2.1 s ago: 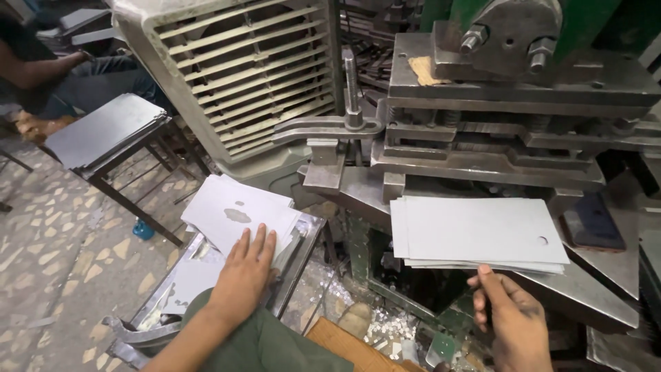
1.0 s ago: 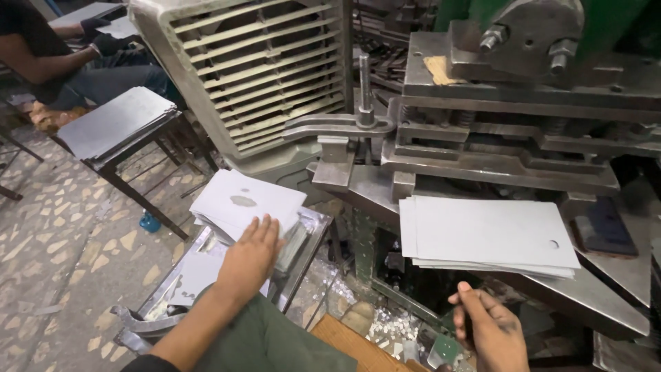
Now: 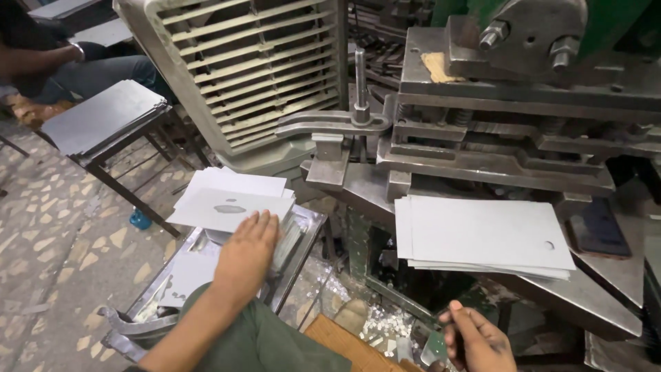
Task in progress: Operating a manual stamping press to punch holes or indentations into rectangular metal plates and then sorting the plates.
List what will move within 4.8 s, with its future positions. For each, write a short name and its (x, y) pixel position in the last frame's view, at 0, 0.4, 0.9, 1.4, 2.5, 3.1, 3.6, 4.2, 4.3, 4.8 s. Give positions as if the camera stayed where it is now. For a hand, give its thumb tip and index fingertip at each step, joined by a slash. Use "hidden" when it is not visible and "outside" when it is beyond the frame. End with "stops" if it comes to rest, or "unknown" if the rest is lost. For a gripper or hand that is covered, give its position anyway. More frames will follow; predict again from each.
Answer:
gray metal plate with an oval stain: (229, 211) (368, 177) (483, 159) (490, 142) hidden (492, 235) (482, 235) stops
gray rectangular metal plate: hidden (232, 196) (232, 196) (232, 196) (232, 196) (230, 204) (228, 215) (203, 175) (210, 189) (295, 141)
left hand: (272, 240)/(269, 215) (277, 168)/(294, 172) (403, 160)/(416, 159) (346, 194)/(355, 192) (270, 239)/(262, 215) (259, 239)/(256, 221) (289, 252)/(264, 221) (121, 154)/(127, 144) (132, 184)/(137, 181) (223, 170)/(231, 162)
right hand: (454, 304)/(444, 320) (444, 278)/(431, 281) (486, 175)/(476, 181) (488, 149)/(482, 151) (499, 146)/(490, 151) (504, 268)/(493, 280) (472, 280)/(460, 295) (454, 293)/(443, 311) (455, 296)/(443, 313) (444, 292)/(430, 306)

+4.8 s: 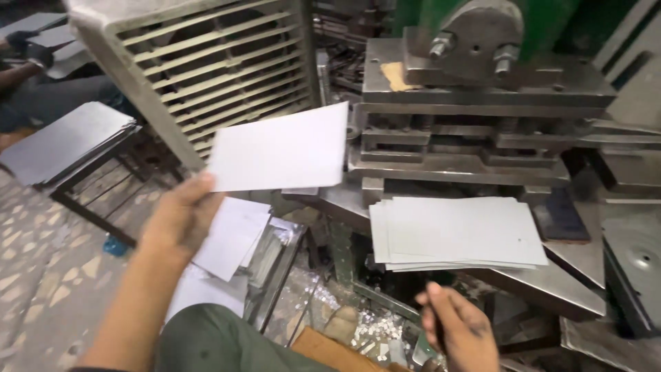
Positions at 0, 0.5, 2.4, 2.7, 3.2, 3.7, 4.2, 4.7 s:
gray rectangular metal plate: (281, 150) (472, 168) (459, 146) (475, 151) (475, 234) (447, 237) stops
gray rectangular metal plate: (229, 236) (229, 236) (229, 236) (229, 236) (220, 227) (201, 211) (206, 196) (461, 180)
left hand: (210, 182)/(218, 174) (392, 170)/(394, 164) (332, 342)/(336, 332) (325, 305)/(327, 299) (237, 281)/(241, 249) (213, 232)/(208, 221) (182, 201)/(179, 182) (388, 186)/(396, 180)
right hand: (435, 289)/(423, 303) (456, 183)/(445, 187) (474, 147)/(462, 151) (482, 162)/(478, 167) (492, 261)/(483, 273) (468, 270)/(460, 282) (465, 277)/(455, 290) (460, 210)/(451, 210)

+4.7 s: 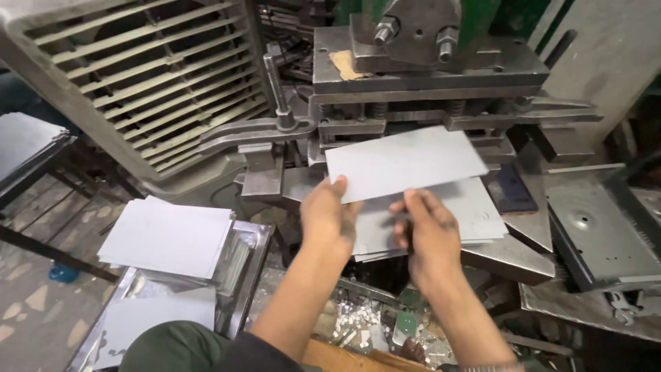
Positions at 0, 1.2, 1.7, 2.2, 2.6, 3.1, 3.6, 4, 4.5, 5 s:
gray rectangular metal plate: (405, 163) (415, 129) (413, 134) (430, 143) (454, 220) (432, 219) stops
gray rectangular metal plate: (167, 237) (167, 237) (167, 237) (167, 237) (178, 240) (191, 239) (173, 245) (286, 198) (412, 143) (398, 131)
left hand: (339, 177)/(347, 170) (259, 222)/(266, 219) (226, 278)/(203, 247) (211, 284)/(202, 249) (214, 277)/(205, 246) (157, 234)/(146, 233) (182, 283)/(185, 264) (196, 182)/(207, 183) (341, 165)/(349, 163) (300, 222)/(309, 218)
right hand: (408, 192)/(401, 193) (417, 137)/(410, 144) (420, 135)/(409, 143) (420, 150)/(420, 155) (434, 241)/(427, 257) (438, 265)/(431, 283) (435, 276)/(428, 292) (383, 268)/(373, 274) (405, 152)/(403, 160) (404, 137)/(405, 140)

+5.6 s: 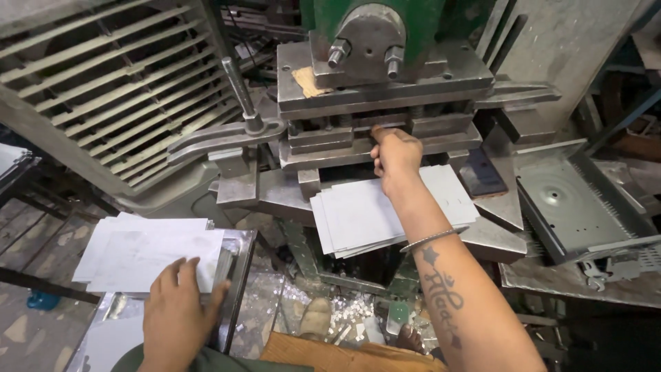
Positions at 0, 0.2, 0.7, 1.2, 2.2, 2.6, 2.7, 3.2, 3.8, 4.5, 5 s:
gray rectangular metal plate: (379, 160) (384, 172) (398, 204) (379, 210) (379, 210) (379, 210) (379, 210) (379, 210) hidden hidden hidden
gray metal plate with dark smudges: (155, 258) (155, 258) (99, 230) (385, 154) (368, 131) (371, 127) (372, 127) (380, 161) (390, 206) hidden hidden
left hand: (222, 280)/(195, 257) (214, 292)/(196, 267) (69, 225)/(65, 224) (315, 173)/(328, 164) (293, 263)/(302, 258) (321, 301)/(327, 299) (325, 322)/(328, 320) (327, 334)/(332, 334) (319, 310)/(328, 313) (318, 224)/(320, 227) (325, 216)/(312, 225)
right hand: (375, 126)/(374, 136) (377, 129)/(381, 133) (396, 230)/(392, 245) (375, 185)/(369, 188) (375, 132)/(372, 133) (385, 126)/(376, 137) (386, 125)/(376, 138) (387, 124)/(377, 133) (399, 231)/(395, 244) (437, 204)/(465, 189) (430, 217)/(459, 196)

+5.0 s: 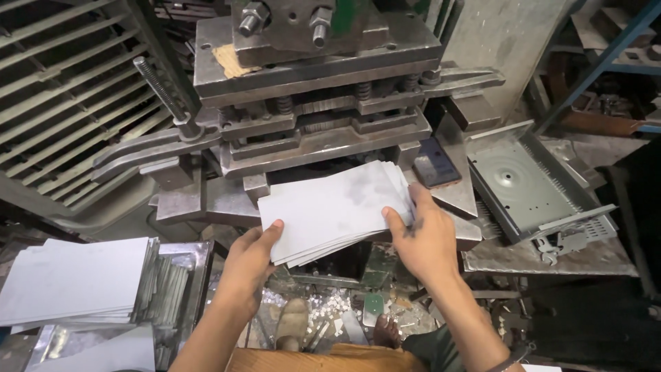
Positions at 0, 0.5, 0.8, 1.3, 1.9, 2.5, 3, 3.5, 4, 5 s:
stack of punched metal plates: (336, 212) (329, 220) (331, 223) (330, 248) (341, 188) (351, 190) (357, 195) (359, 192) (374, 215) outside
left hand: (276, 222)/(267, 231) (265, 226)/(266, 233) (266, 228)/(269, 237) (274, 254)/(273, 268) (280, 214)/(272, 203) (310, 207)/(275, 165) (305, 212)/(290, 187) (309, 214)/(278, 176) (302, 222)/(293, 207) outside
right hand: (385, 212)/(413, 187) (379, 231)/(407, 205) (397, 234)/(408, 225) (399, 236)/(396, 244) (408, 197)/(405, 174) (393, 206)/(410, 154) (402, 205)/(414, 165) (403, 205)/(422, 160) (425, 241)/(438, 223) outside

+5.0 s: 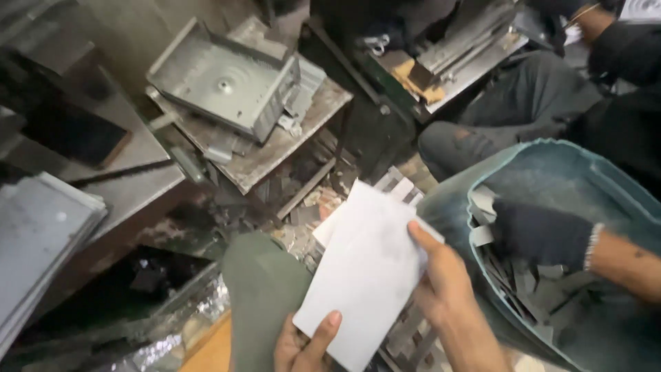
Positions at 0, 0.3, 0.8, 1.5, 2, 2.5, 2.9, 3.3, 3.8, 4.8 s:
stack of punched metal plates: (367, 274) (361, 257) (364, 272) (357, 252) (350, 241) (352, 242) (354, 241) (352, 233) (354, 231) (360, 239)
left hand: (333, 313)/(322, 301) (349, 317)/(329, 319) (348, 258)/(344, 246) (339, 225)/(340, 234) (337, 224)/(334, 223) (322, 224)/(324, 224) (337, 222)/(340, 221) (377, 277)/(377, 273) (362, 264)/(352, 255) (332, 207)/(313, 197)
right hand: (419, 224)/(406, 225) (407, 207)/(376, 207) (358, 220)/(360, 223) (347, 224)/(364, 206) (343, 211)/(351, 203) (346, 198)/(356, 192) (336, 208)/(355, 190) (367, 226)/(383, 226) (379, 244)/(390, 235) (399, 260)/(383, 268)

